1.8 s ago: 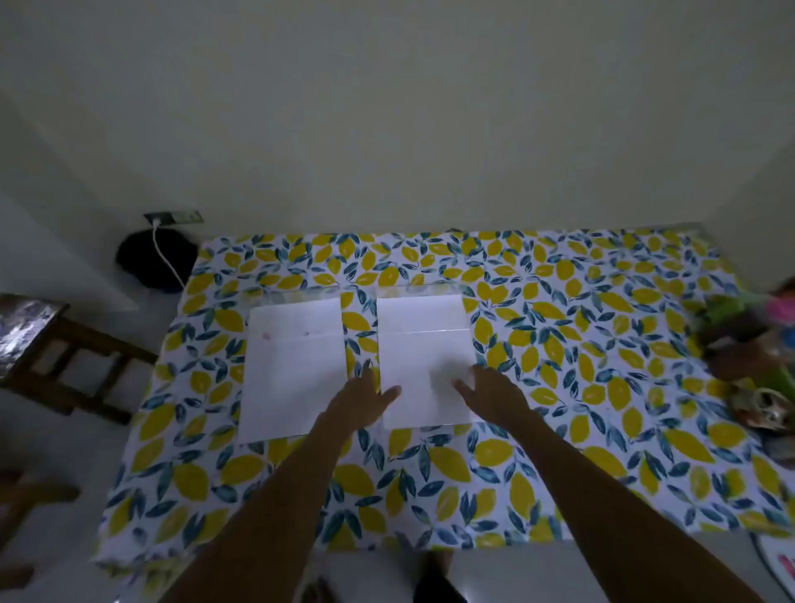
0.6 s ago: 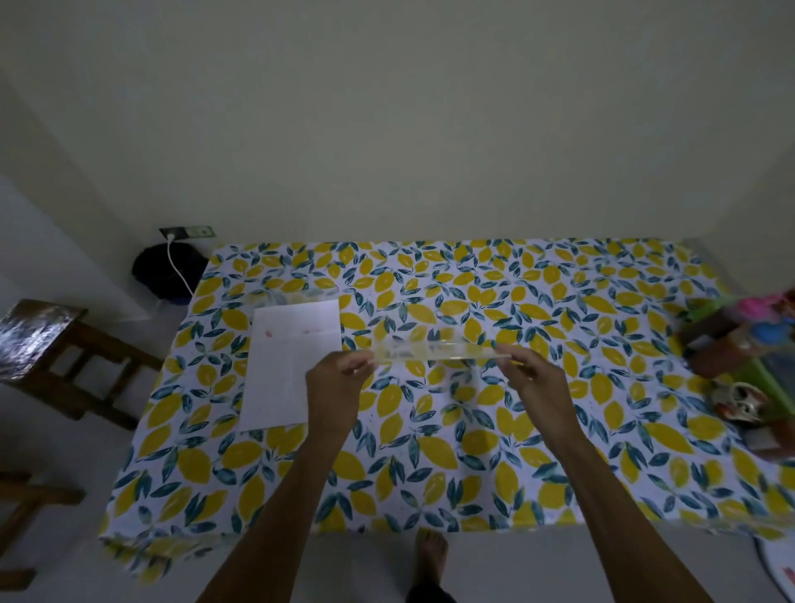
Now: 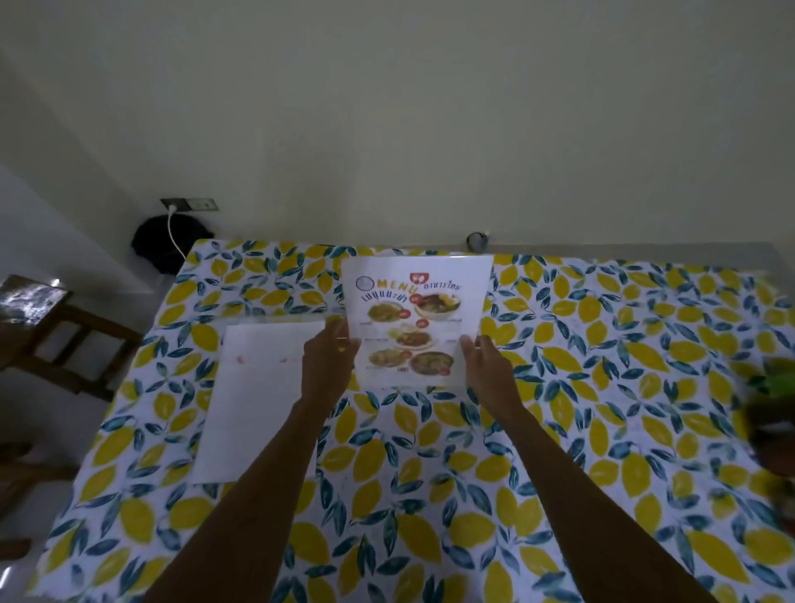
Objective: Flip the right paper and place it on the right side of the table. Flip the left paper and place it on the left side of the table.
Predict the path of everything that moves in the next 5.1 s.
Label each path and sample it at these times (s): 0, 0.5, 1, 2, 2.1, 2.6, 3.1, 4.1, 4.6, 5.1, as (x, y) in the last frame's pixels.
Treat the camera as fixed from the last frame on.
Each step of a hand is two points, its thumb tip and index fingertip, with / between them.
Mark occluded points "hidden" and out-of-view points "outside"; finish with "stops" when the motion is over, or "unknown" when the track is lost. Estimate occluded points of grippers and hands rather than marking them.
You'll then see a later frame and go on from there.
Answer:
Chinese food menu stand: (258, 397) (258, 397) (258, 397) (242, 417) (235, 426) (204, 473) (215, 365) (243, 326) stops
left hand: (357, 337)/(350, 333) (356, 337)/(353, 332) (279, 397)/(260, 383) (168, 455)/(180, 449) (154, 455)/(158, 473) (113, 493)/(121, 484) (142, 355)/(136, 373) (181, 331)/(187, 322) (207, 370)/(171, 334) (327, 424)/(306, 392)
right hand: (465, 338)/(468, 354) (461, 351)/(466, 375) (418, 398)/(422, 404) (299, 456)/(292, 460) (290, 465)/(295, 456) (287, 514)/(279, 484) (278, 358)/(290, 373) (299, 339)/(313, 341) (308, 377)/(330, 359) (425, 430)/(443, 399)

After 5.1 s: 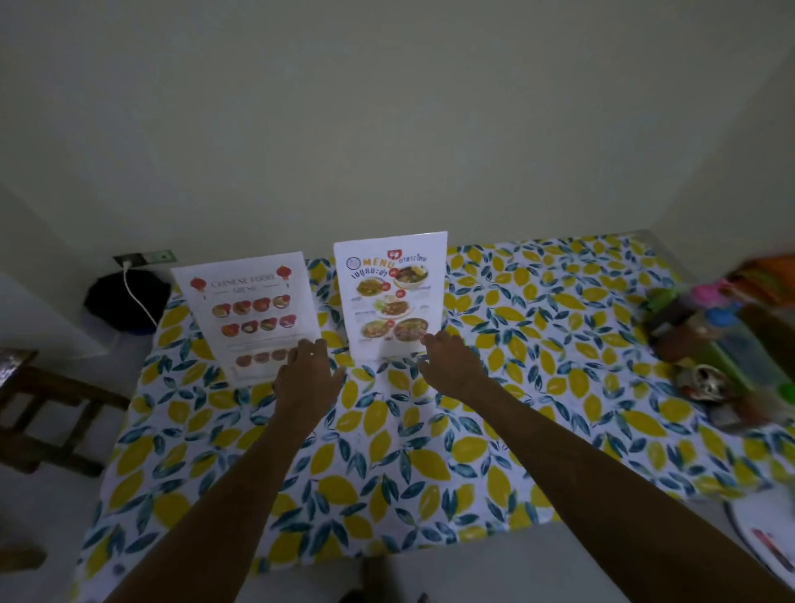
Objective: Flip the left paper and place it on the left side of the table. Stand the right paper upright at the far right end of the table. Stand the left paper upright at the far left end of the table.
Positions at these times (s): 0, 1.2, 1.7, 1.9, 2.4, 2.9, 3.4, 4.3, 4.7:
Thai food menu stand: (393, 298) (466, 258) (619, 205) (646, 201) (637, 204) (632, 207) (631, 208) (631, 208) hidden
left hand: (343, 371)/(320, 352) (425, 273)/(416, 267) (587, 220)/(576, 208) (617, 215)/(607, 209) (612, 216)/(603, 209) (612, 216)/(600, 214) (622, 226)/(599, 216) (474, 329)/(438, 310) (331, 395)/(286, 387)
right hand: (420, 360)/(428, 339) (513, 272)/(519, 277) (663, 214)/(667, 217) (689, 209)/(692, 213) (676, 213)/(680, 216) (673, 216)/(672, 225) (679, 222)/(679, 222) (512, 314)/(511, 293) (384, 365)/(383, 332)

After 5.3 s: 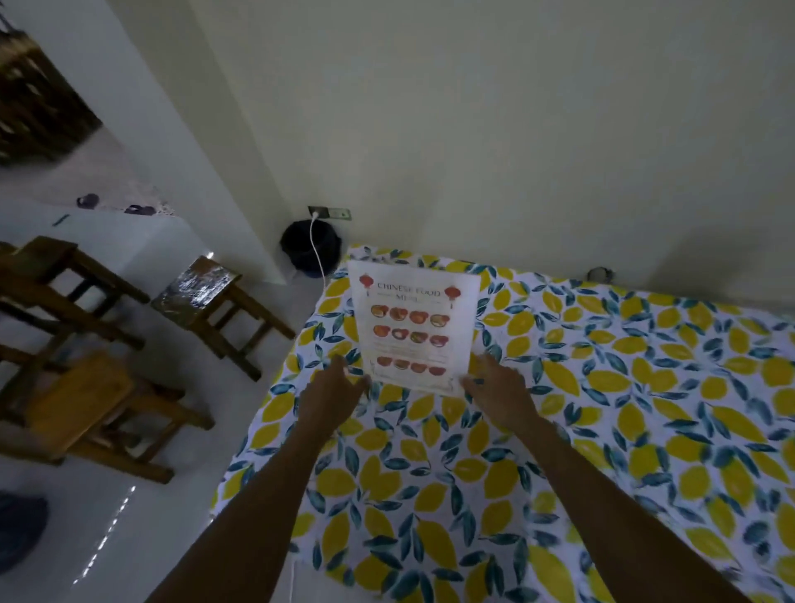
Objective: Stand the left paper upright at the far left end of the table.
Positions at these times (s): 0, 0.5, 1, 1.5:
Chinese food menu stand: (411, 328) (405, 297) (381, 224) (385, 231)
left hand: (369, 374)/(343, 365) (375, 323)/(369, 316) (361, 248)/(355, 245) (360, 252)/(358, 249)
right hand: (457, 375)/(472, 361) (445, 338)/(450, 348) (423, 266)/(434, 272) (419, 270)/(427, 277)

